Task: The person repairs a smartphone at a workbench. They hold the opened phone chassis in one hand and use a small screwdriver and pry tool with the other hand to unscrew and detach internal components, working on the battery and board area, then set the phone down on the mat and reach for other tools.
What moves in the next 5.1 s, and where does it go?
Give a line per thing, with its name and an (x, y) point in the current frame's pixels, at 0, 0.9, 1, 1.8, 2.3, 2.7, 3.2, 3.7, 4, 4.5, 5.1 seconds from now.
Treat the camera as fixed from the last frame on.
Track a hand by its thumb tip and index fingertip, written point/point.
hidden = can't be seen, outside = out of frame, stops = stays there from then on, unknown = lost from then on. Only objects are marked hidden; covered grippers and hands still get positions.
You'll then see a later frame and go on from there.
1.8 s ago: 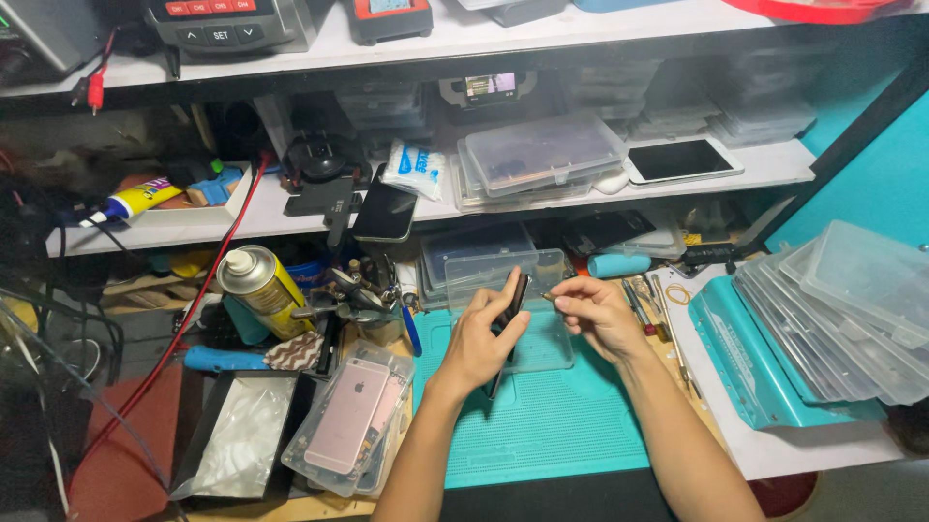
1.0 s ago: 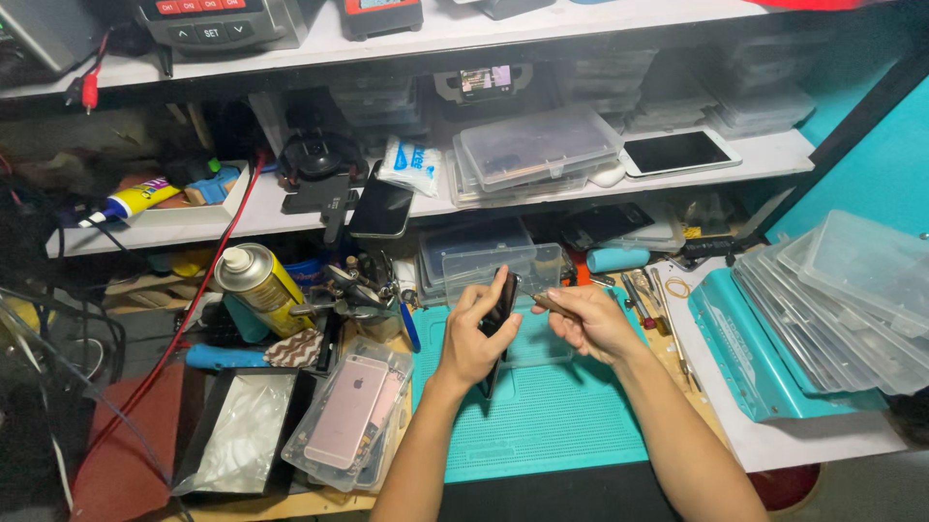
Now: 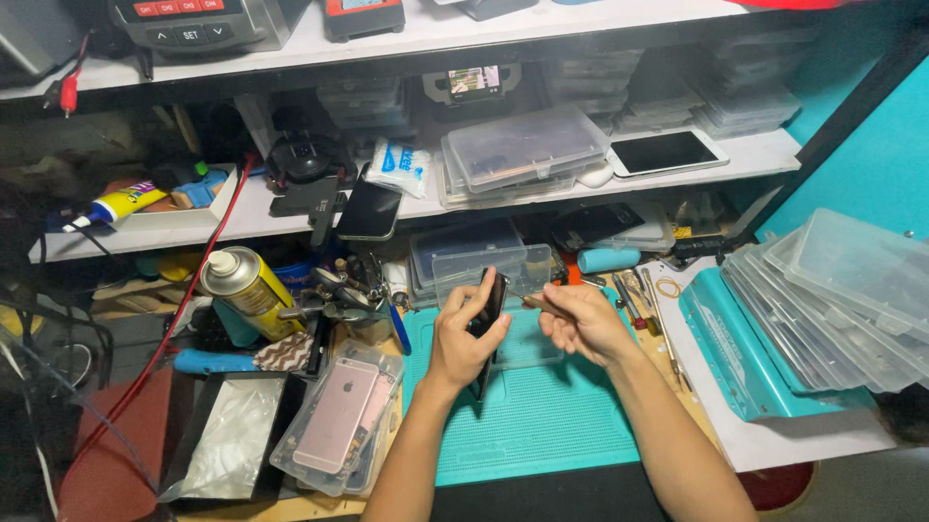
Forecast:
opened smartphone chassis: (488, 322) (483, 327) (482, 328) (475, 325) (479, 323) (479, 324) (476, 324) (474, 326) (467, 332) (440, 350) (441, 332)
small precision screwdriver: (544, 304) (539, 307) (530, 304) (529, 305) (528, 300) (532, 304) (526, 304) (525, 304) (530, 301) (483, 302) (461, 345)
black inner cover plate: hidden hidden hidden hidden hidden hidden hidden hidden hidden (439, 337) (431, 319)
left hand: (508, 321)/(492, 269) (503, 322)/(487, 274) (502, 321)/(487, 274) (497, 319)/(478, 273) (499, 320)/(481, 274) (500, 321)/(481, 275) (497, 323)/(478, 278) (495, 320)/(478, 277) (475, 301)/(484, 284) (416, 307)/(460, 302) (405, 310)/(445, 293)
right hand: (546, 298)/(529, 302) (545, 296)/(527, 309) (540, 304)/(527, 301) (540, 297)/(522, 307) (542, 299)/(528, 301) (541, 299)/(524, 307) (538, 305)/(528, 302) (536, 301)/(523, 307) (516, 308)/(513, 290) (469, 311)/(467, 295) (459, 354)/(449, 322)

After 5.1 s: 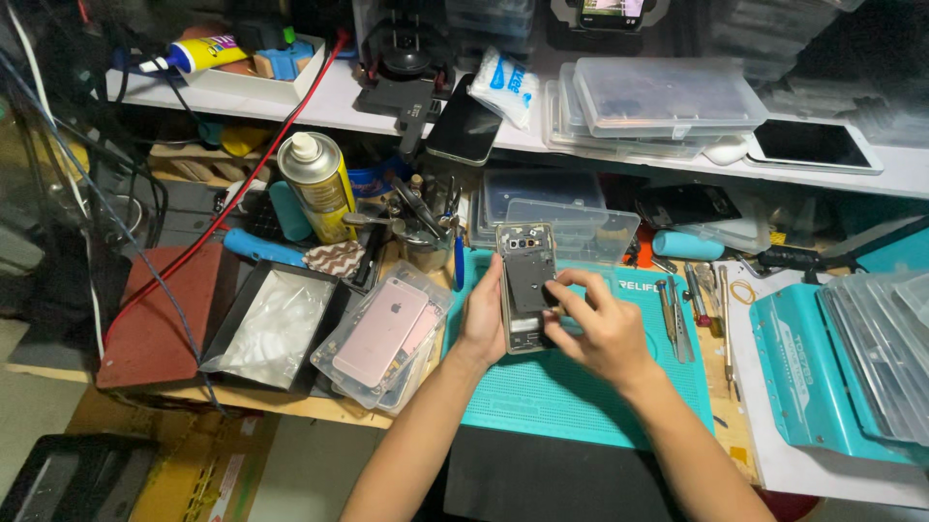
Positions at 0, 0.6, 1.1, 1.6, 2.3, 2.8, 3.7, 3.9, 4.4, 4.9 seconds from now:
opened smartphone chassis: (527, 289) (529, 296) (500, 276) (516, 278) (528, 245) (500, 256) (502, 248) (510, 255) (532, 278) (531, 271)
small precision screwdriver: (555, 310) (557, 326) (673, 278) (632, 283) (627, 268) (619, 285) (608, 279) (601, 275) stops
black inner cover plate: (528, 274) (541, 278) (621, 258) (572, 291) (565, 303) stops
left hand: (494, 256)/(540, 249) (495, 259)/(542, 264) (480, 253)/(509, 227) (519, 282)/(525, 233) (575, 267)/(569, 228) (554, 264)/(549, 238) (562, 260)/(556, 232) (562, 262)/(559, 239) (569, 267)/(567, 245) (563, 269)/(562, 247)
right hand: (547, 318)/(550, 283) (573, 308)/(560, 282) (638, 269)/(658, 268) (612, 288)/(630, 273) (602, 271)/(595, 258) (608, 288)/(607, 264) (602, 284)/(600, 262) (602, 281)/(600, 264) (609, 274)/(590, 280) (589, 286)/(592, 267)

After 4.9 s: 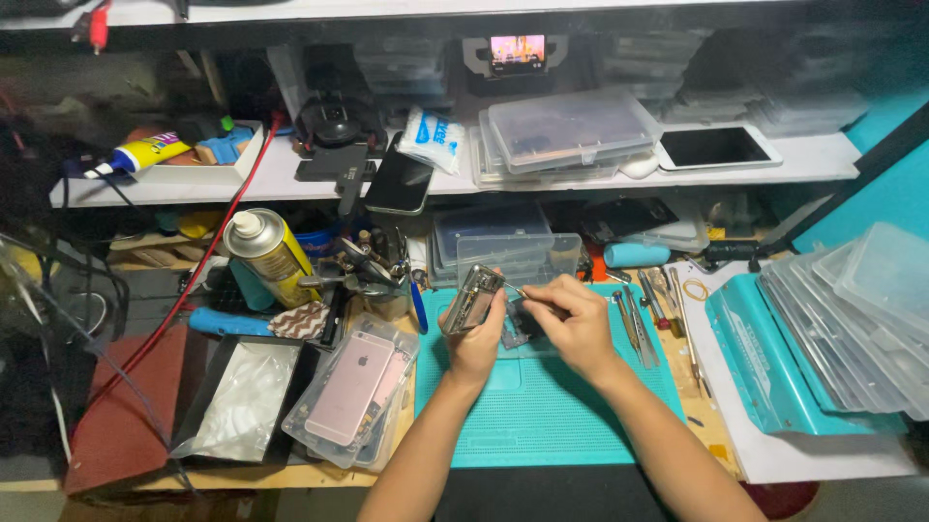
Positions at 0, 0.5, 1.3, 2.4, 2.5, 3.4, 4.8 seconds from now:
opened smartphone chassis: (472, 302) (454, 295) (465, 302) (487, 348) (490, 344) (485, 338) (475, 325)
left hand: (501, 295)/(496, 275) (496, 294)/(490, 275) (500, 299)/(496, 278) (504, 312)/(502, 288) (505, 313)/(503, 289) (500, 311)/(497, 288) (501, 306)/(498, 292)
right hand: (527, 307)/(527, 289) (526, 312)/(524, 294) (531, 313)/(529, 297) (545, 299)/(530, 312) (541, 308)/(530, 303) stops

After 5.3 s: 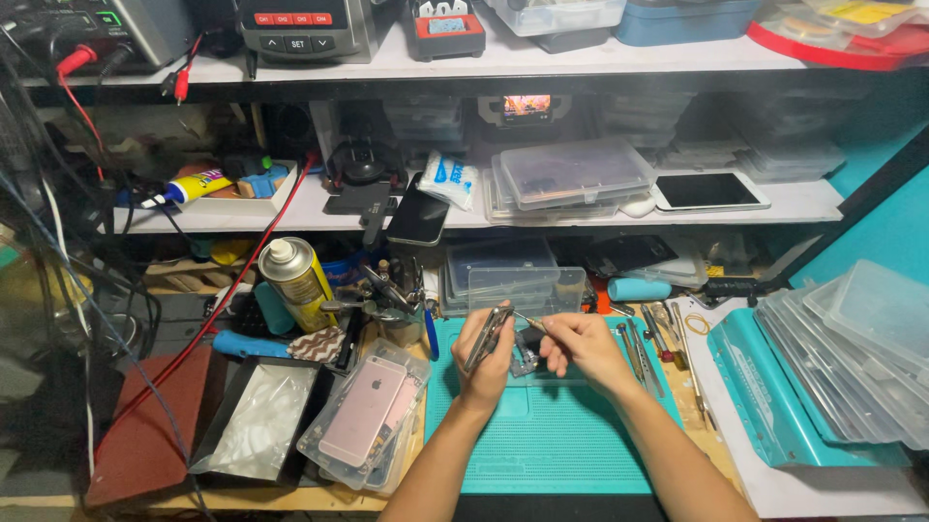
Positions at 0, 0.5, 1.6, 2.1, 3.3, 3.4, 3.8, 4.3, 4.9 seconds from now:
opened smartphone chassis: (488, 338) (483, 336) (449, 323) (458, 322) (497, 334) (497, 334) (472, 324) (484, 324) (508, 386)
small precision screwdriver: (540, 325) (534, 323) (537, 335) (547, 329) (560, 334) (560, 332) (563, 334) (567, 347) (559, 325)
left hand: (509, 321)/(507, 308) (506, 321)/(504, 310) (479, 313)/(478, 291) (487, 318)/(485, 293) (527, 330)/(527, 314) (529, 331)/(528, 314) (503, 317)/(499, 300) (520, 331)/(493, 293) (502, 337)/(551, 335)
right hand: (547, 322)/(535, 327) (541, 328)/(529, 322) (552, 348)/(528, 322) (548, 337)/(539, 321) (541, 324)/(548, 320) (541, 325)/(548, 321) (547, 330)/(554, 325) (540, 322)/(531, 330) (541, 323)/(529, 322)

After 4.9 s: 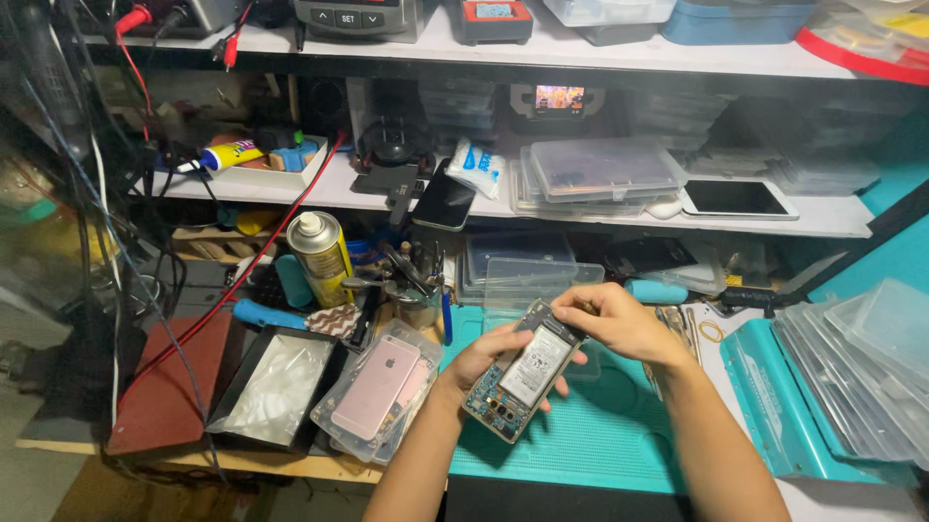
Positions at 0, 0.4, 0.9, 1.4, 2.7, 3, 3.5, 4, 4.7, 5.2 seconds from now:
opened smartphone chassis: (524, 371) (515, 312) (517, 320) (516, 323) (520, 332) (516, 328) (509, 328) (520, 342) (524, 318) (519, 316)
small precision screwdriver: (575, 317) (571, 301) (573, 298) (556, 306) (556, 316) (552, 311) (556, 299) (568, 315) (555, 308) (554, 316)
left hand: (523, 323)/(569, 325) (509, 276)/(536, 275) (519, 289)/(539, 281) (521, 295)/(540, 286) (528, 297)/(530, 261) (525, 295)/(528, 261) (537, 316)/(524, 257) (542, 311)/(539, 275) (534, 311)/(529, 268) (529, 315)/(523, 271)
right hand: (560, 314)/(547, 312) (566, 311)/(556, 296) (572, 309)/(563, 284) (557, 314)/(548, 293) (549, 314)/(544, 294) (547, 313)/(542, 293) (556, 310)/(550, 294) (564, 321)/(558, 304) (565, 315)/(551, 312) (563, 316)/(554, 317)

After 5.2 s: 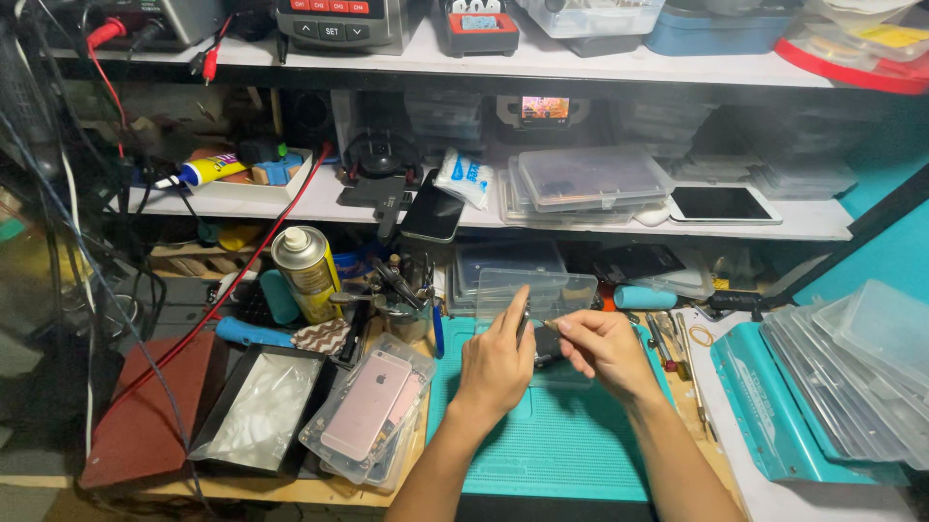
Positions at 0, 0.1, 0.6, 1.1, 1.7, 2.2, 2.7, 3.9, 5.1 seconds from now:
left hand: (531, 329)/(523, 284) (530, 327)/(523, 285) (528, 327)/(522, 290) (532, 327)/(524, 294) (532, 325)/(526, 295) (534, 327)/(527, 297) (536, 324)/(529, 295) (541, 311)/(541, 288) (546, 312)/(544, 287)

